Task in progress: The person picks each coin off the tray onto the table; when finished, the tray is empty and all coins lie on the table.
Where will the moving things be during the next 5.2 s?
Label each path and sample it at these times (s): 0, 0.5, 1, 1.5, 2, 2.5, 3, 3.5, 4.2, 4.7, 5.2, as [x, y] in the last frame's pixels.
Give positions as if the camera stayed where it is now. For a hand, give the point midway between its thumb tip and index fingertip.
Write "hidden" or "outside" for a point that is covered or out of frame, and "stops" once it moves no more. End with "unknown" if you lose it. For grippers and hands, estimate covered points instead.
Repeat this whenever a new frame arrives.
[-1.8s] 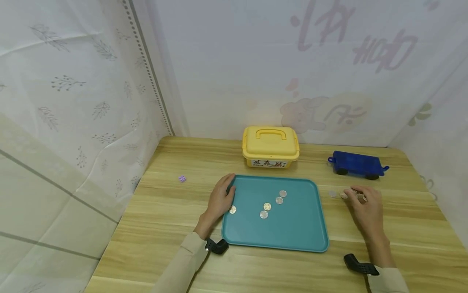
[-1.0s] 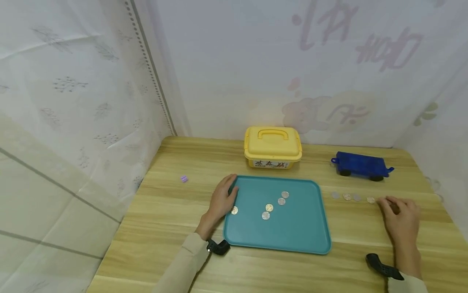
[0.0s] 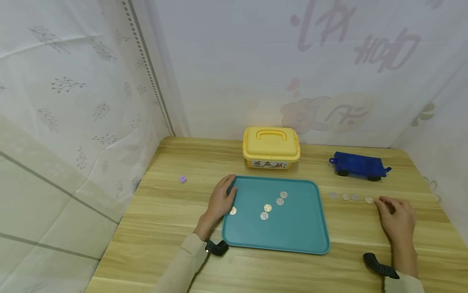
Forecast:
right hand: [378, 201] [381, 201] [380, 201] [381, 201] [380, 198] [345, 188] [312, 190] [289, 194] [278, 195] [279, 195] [276, 197]

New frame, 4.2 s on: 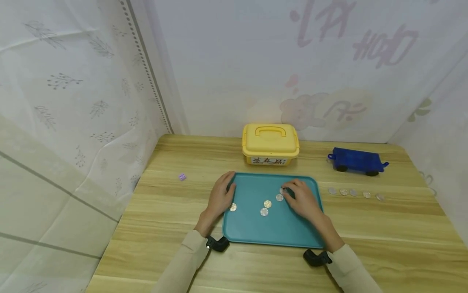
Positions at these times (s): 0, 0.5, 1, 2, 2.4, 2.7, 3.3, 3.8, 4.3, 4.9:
silver coin: [282, 190] [283, 190] [282, 191] [285, 188] [295, 189] [308, 191] [331, 198] [333, 201] stops
right hand: [278, 192] [279, 192] [276, 194] [280, 190] [290, 191] [303, 192] [327, 200] stops

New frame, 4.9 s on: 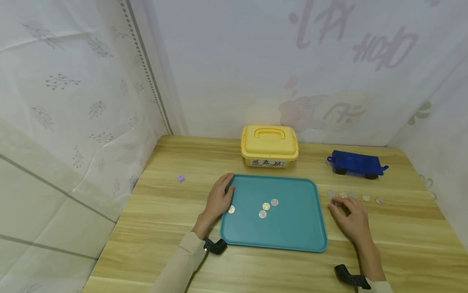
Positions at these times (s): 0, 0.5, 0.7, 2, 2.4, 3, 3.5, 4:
right hand: [328, 205] [329, 203] [326, 203] [275, 203] [268, 205] stops

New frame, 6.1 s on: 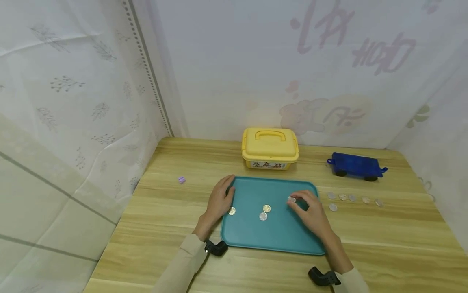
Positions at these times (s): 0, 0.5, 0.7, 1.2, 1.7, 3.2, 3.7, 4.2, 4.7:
silver coin: [291, 200] [324, 204] [335, 205] [343, 208] [343, 207] hidden [344, 208] stops
right hand: [286, 201] [320, 205] [332, 206] [340, 208] [340, 209] [318, 204] [291, 204] [269, 207] [261, 209]

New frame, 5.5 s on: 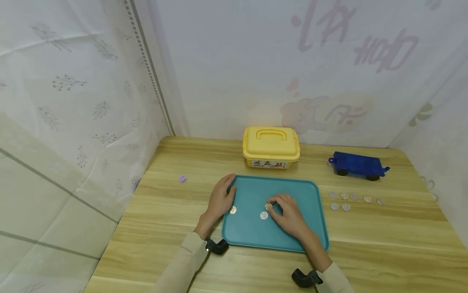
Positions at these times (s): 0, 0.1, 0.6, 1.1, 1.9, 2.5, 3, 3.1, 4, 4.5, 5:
gold coin: [268, 207] [268, 206] [270, 206] [271, 207] [272, 204] [300, 200] [334, 201] [339, 202] hidden hidden [356, 208]
right hand: [262, 208] [262, 207] [261, 209] [262, 210] [265, 208] [293, 202] [328, 201] [333, 201] [352, 209] stops

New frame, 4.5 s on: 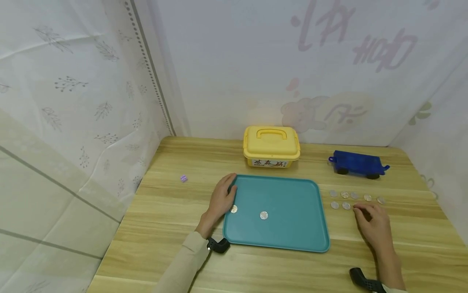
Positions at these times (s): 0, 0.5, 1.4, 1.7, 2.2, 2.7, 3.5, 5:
right hand: [352, 210] [355, 208] [326, 198] [302, 201] [274, 209] [257, 215] [257, 216] [255, 218]

